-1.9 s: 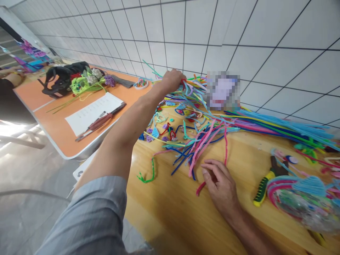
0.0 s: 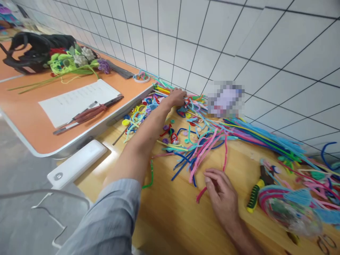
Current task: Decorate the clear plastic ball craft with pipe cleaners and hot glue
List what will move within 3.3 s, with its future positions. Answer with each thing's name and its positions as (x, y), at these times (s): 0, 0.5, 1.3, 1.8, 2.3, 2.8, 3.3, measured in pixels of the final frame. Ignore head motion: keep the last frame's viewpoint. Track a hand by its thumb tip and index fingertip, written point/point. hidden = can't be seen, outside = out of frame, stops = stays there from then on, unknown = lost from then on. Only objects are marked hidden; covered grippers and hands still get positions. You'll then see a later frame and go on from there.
bundle of multicolored pipe cleaners: (183, 98) (180, 87) (180, 90) (178, 89) (180, 88) (181, 82) (181, 83)
left hand: (182, 102)/(186, 96) (181, 94)/(183, 89) (184, 93)/(186, 89) (185, 94)/(185, 89) (184, 92)/(183, 90) (182, 88)/(183, 85) (183, 90)/(184, 87)
right hand: (208, 177)/(203, 176) (206, 160)/(201, 158) (194, 104)/(195, 105) (200, 102)/(202, 105) (209, 116)/(207, 118) (192, 102)/(195, 101) (194, 104)/(193, 102)

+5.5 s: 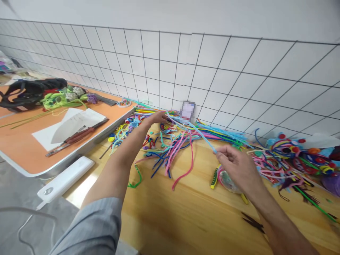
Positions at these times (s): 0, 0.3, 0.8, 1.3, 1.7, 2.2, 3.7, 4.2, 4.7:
light blue pipe cleaner: (198, 131) (212, 137) (194, 159) (187, 169) (184, 168) (181, 163) (214, 190) (226, 170) hidden
left hand: (169, 121)/(167, 120) (175, 108)/(174, 113) (177, 103)/(180, 112) (184, 116)/(180, 121) (179, 115)/(178, 121) (177, 117)/(176, 122) (218, 201)/(216, 209) (203, 187)/(200, 191) (193, 152)/(184, 135)
right hand: (217, 154)/(215, 158) (222, 165)/(218, 166) (210, 205)/(207, 201) (197, 220)/(192, 214) (193, 215)/(188, 211) (188, 201)/(187, 202) (247, 165)/(231, 170) (238, 166)/(225, 164) (193, 203)/(188, 195)

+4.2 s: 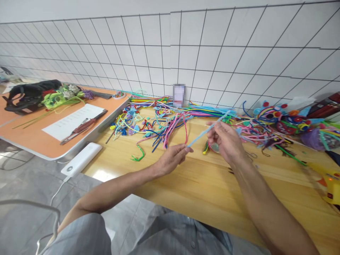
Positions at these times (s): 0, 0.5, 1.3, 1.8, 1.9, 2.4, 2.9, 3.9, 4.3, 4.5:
bunch of pink and blue pipe cleaners: (169, 130) (171, 126) (166, 115) (164, 116) (166, 116) (170, 114) (164, 121) stops
red pipe cleaner: (186, 136) (186, 136) (159, 136) hidden hidden hidden hidden hidden hidden hidden
dark blue pipe cleaner: hidden hidden hidden hidden hidden hidden hidden hidden (145, 95) (158, 101)
left hand: (191, 145)/(191, 152) (186, 129)/(177, 116) (165, 118)/(168, 113) (164, 122)/(162, 115) (163, 123)/(162, 117) (172, 118)/(168, 113) (149, 117)/(146, 115) (138, 107)/(140, 109) (142, 101)/(143, 104) (156, 105)/(155, 108)
right hand: (214, 121)/(208, 127) (186, 162)/(183, 159) (185, 166)/(182, 166) (185, 166)/(183, 168) stops

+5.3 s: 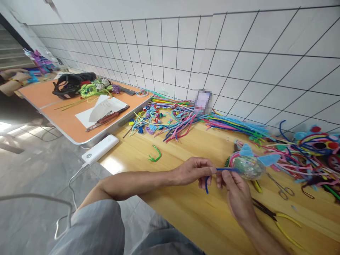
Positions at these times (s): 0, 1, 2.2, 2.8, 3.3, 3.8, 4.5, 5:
dark blue pipe cleaner: (219, 170) (216, 159) (188, 131) stops
left hand: (220, 171)/(214, 177) (210, 162)/(205, 168) (173, 111)/(172, 112) (167, 110)/(167, 111) (157, 113)/(159, 112) (155, 113)/(155, 108) (154, 110)/(155, 107) (148, 110)/(150, 107)
right hand: (223, 169)/(217, 176) (216, 174)/(213, 173) (198, 182)/(195, 187) (198, 182)/(195, 188) (198, 183)/(195, 188) (197, 185)/(195, 189) (198, 186)/(195, 189) unknown

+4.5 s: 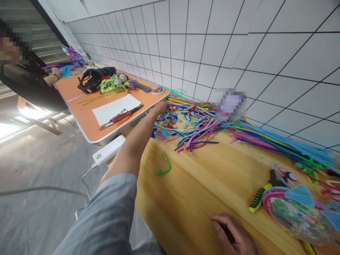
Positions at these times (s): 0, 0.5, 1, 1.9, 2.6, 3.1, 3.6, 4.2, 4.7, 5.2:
left hand: (168, 111)/(170, 107) (162, 110)/(165, 107) (167, 103)/(168, 100) (156, 124)/(154, 119) (159, 111)/(161, 109) (161, 111)/(166, 111) unknown

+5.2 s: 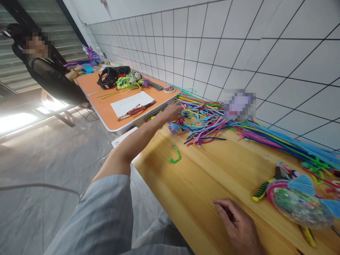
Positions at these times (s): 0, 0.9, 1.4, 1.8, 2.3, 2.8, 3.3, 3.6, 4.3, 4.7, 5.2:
left hand: (178, 116)/(182, 111) (174, 126)/(173, 124) unknown
right hand: (216, 204)/(212, 206) (216, 203)/(213, 206) (216, 204)/(212, 206) (216, 204)/(213, 206) (219, 205)/(214, 207) (215, 214)/(208, 211) (212, 211)/(207, 212) (213, 211)/(207, 213) (213, 213)/(207, 215) (213, 211)/(207, 212) (217, 215)/(209, 215)

